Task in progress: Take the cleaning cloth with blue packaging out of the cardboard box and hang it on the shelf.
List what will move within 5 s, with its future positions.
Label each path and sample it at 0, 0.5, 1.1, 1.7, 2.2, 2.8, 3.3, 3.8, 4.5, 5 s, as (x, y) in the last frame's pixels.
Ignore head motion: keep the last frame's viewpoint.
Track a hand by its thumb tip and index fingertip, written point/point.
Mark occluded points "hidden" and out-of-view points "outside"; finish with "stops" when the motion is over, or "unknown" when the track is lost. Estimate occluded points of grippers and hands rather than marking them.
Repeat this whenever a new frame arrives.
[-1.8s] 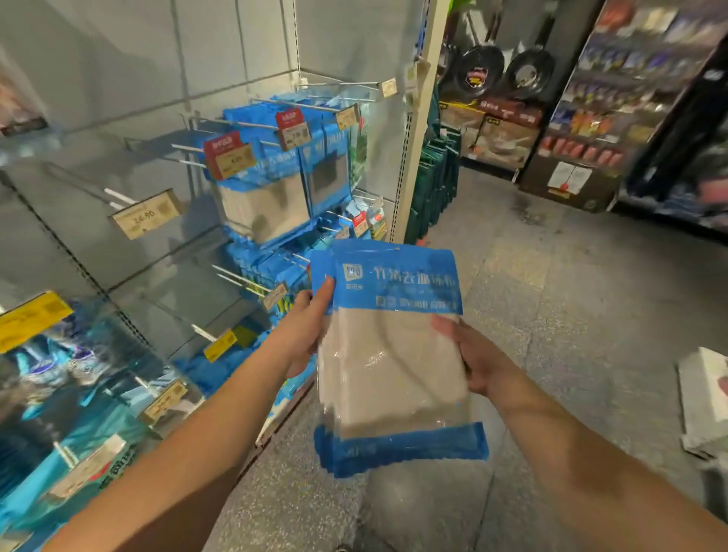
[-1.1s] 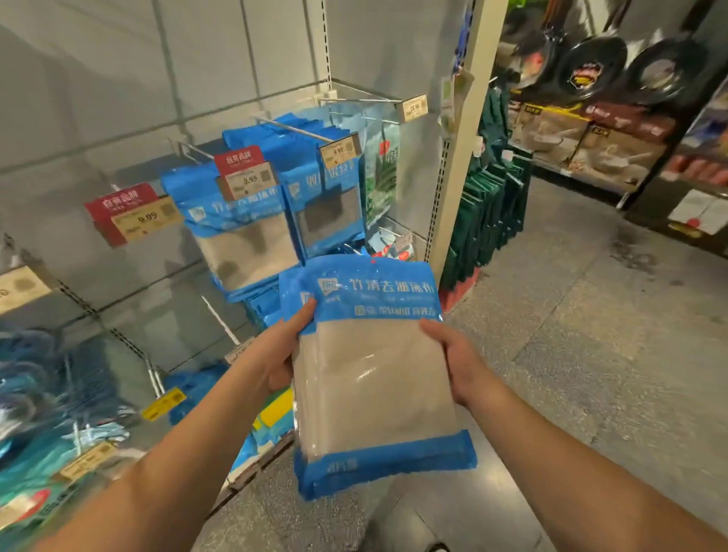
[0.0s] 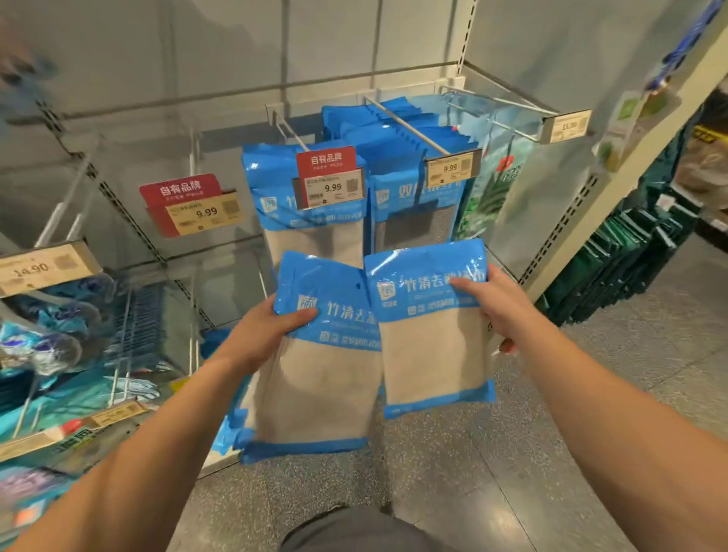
wide blue cleaning cloth pack: (433, 328) (377, 239) (356, 168) (354, 149) (341, 159) (296, 186) (296, 186) (296, 186) (296, 186) hidden
wide blue cleaning cloth pack: (318, 359) (280, 318) (278, 276) (300, 261) (297, 258) (297, 267) (312, 323) (396, 297) (377, 245) (352, 197)
wide blue cleaning cloth pack: hidden hidden hidden hidden hidden hidden hidden (274, 324) (281, 278) (303, 251)
left hand: (319, 315)/(315, 300) (300, 307)/(300, 291) (322, 278)/(312, 258) (322, 258)/(307, 241) (315, 259)/(293, 247) (315, 269)/(321, 240) (307, 301)/(299, 281) (290, 313)/(282, 296) (328, 275)/(305, 260) (322, 254)/(303, 245)
right hand: (445, 281)/(456, 268) (426, 245)/(431, 227) (379, 229)/(383, 209) (353, 207)/(355, 195) (347, 200)/(356, 195) (379, 214)/(388, 225) (382, 290)/(383, 278) (436, 248)/(440, 243) (378, 214)/(383, 211) (357, 196)/(357, 191)

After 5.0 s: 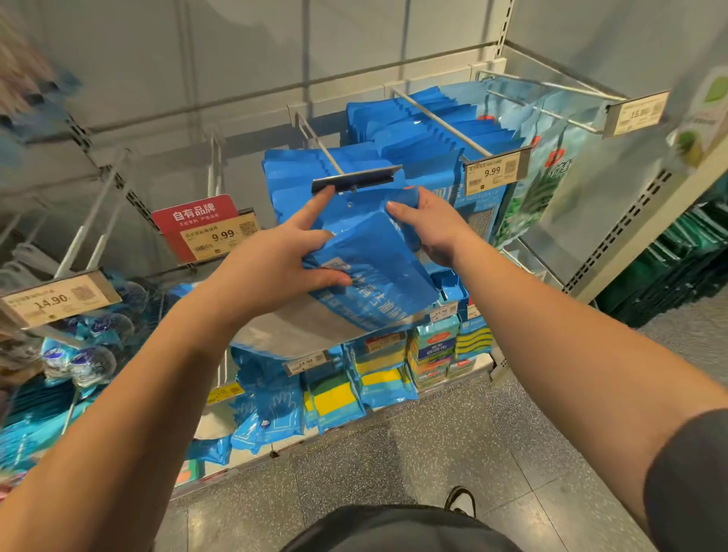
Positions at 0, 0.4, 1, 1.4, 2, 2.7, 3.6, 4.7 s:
wide blue cleaning cloth pack: (381, 216) (366, 211) (378, 203) (378, 203) (378, 203) hidden hidden hidden
wide blue cleaning cloth pack: (324, 296) (336, 294) (344, 283) (356, 281) (434, 247) (384, 225) (369, 217) hidden
wide blue cleaning cloth pack: hidden hidden hidden hidden (349, 264) (336, 285) (328, 282) (362, 263)
left hand: (348, 280)/(326, 271) (344, 276)/(344, 247) (351, 271)/(340, 251) (347, 269)/(360, 234) (342, 268)/(359, 251) (343, 273)/(354, 218) (340, 271)/(357, 217) (347, 256)/(340, 222)
right hand: (386, 206)/(387, 201) (378, 197)/(377, 195) (442, 260)/(423, 266) (444, 259)/(426, 264) (449, 200)/(441, 212) (393, 178)/(383, 188) (442, 207)/(435, 214) (393, 193)/(391, 192)

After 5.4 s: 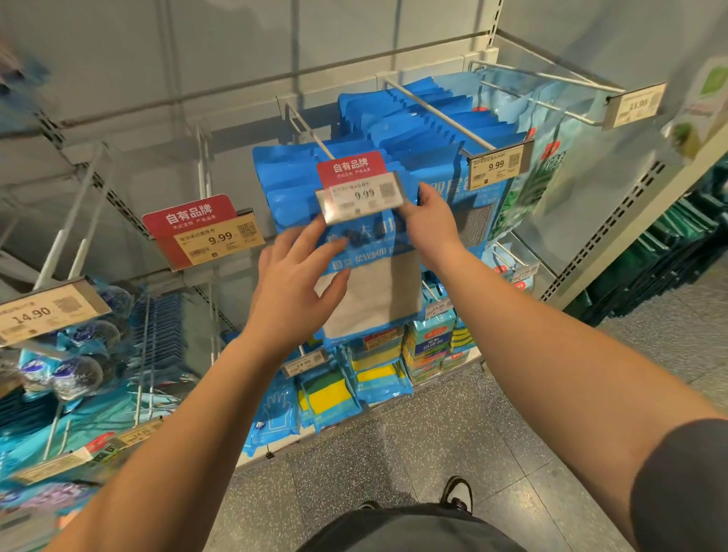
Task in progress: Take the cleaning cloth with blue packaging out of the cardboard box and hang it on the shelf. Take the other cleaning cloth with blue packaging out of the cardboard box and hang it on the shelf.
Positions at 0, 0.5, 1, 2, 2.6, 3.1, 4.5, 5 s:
wide blue cleaning cloth pack: (366, 271) (353, 261) (347, 246) (363, 220) stops
left hand: (344, 273)/(340, 247) (312, 271)/(300, 285) (309, 277)/(297, 281) outside unknown
right hand: (386, 189)/(390, 194) (388, 242)/(399, 250) (391, 248)/(414, 246) outside unknown

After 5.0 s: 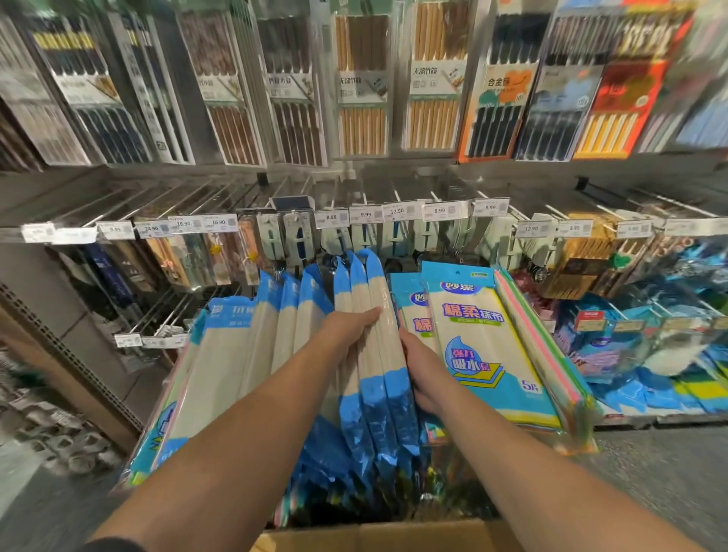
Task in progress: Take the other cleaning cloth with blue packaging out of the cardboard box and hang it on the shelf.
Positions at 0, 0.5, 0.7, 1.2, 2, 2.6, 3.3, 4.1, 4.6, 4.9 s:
long blue cleaning cloth pack: (389, 347) (389, 354) (391, 355) (382, 307) outside outside outside outside outside outside
long blue cleaning cloth pack: (367, 353) (364, 356) (364, 356) (331, 300) hidden hidden hidden outside outside outside
left hand: (381, 308)/(358, 322) (397, 299)/(375, 312) (399, 314)/(355, 298) (364, 266)/(334, 232) outside outside outside outside outside outside
right hand: (390, 327)/(373, 336) (390, 326)/(375, 331) (396, 334)/(377, 340) (395, 292)/(394, 281) outside outside outside outside outside outside

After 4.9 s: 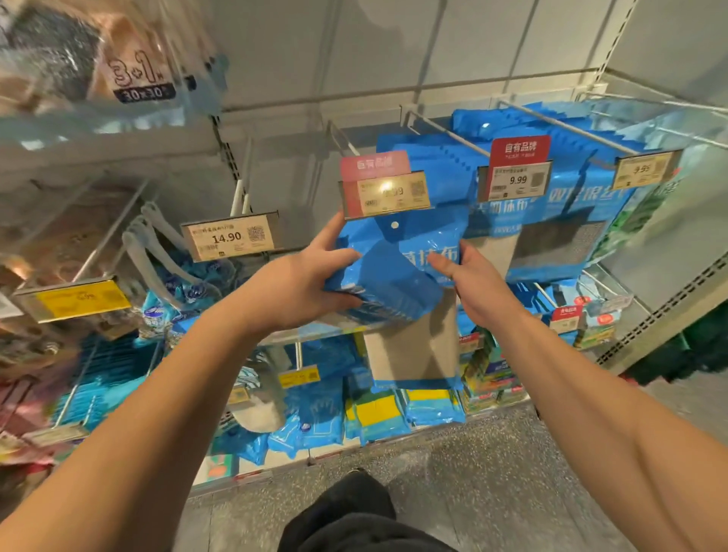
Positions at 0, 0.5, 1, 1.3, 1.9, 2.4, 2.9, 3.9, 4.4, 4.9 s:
long blue cleaning cloth pack: (412, 313) (419, 330) (392, 291) (389, 280) (371, 196) (371, 196) hidden hidden hidden hidden
long blue cleaning cloth pack: (324, 302) (337, 289) (338, 294) (337, 294) (348, 295) (410, 319) (383, 301) (356, 279) (355, 253) (366, 241)
left hand: (356, 303)/(363, 270) (369, 292)/(361, 258) (356, 288)/(373, 250) (355, 288)/(380, 243) (383, 280)/(397, 236) (383, 251)/(382, 203) (367, 236)/(367, 187) (350, 262)/(330, 257) (346, 262)/(313, 262) (226, 437)/(229, 433)
right hand: (422, 250)/(427, 239) (416, 234)/(413, 221) (396, 214)/(395, 212) (398, 216)/(398, 211) (460, 279)/(433, 281) (467, 247)/(457, 243) (420, 217)/(416, 226) (385, 262)/(402, 253) (381, 275)/(400, 263) (317, 407)/(318, 395)

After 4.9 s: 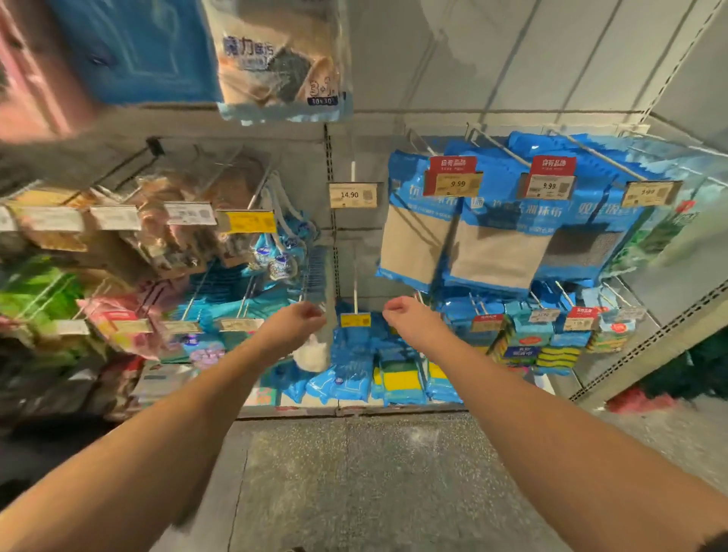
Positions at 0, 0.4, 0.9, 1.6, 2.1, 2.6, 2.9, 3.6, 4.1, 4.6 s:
left hand: (325, 319)/(323, 321) (61, 448)/(71, 429) outside outside outside outside outside unknown
right hand: (385, 310)/(384, 307) (155, 434)/(176, 423) outside outside outside outside outside unknown

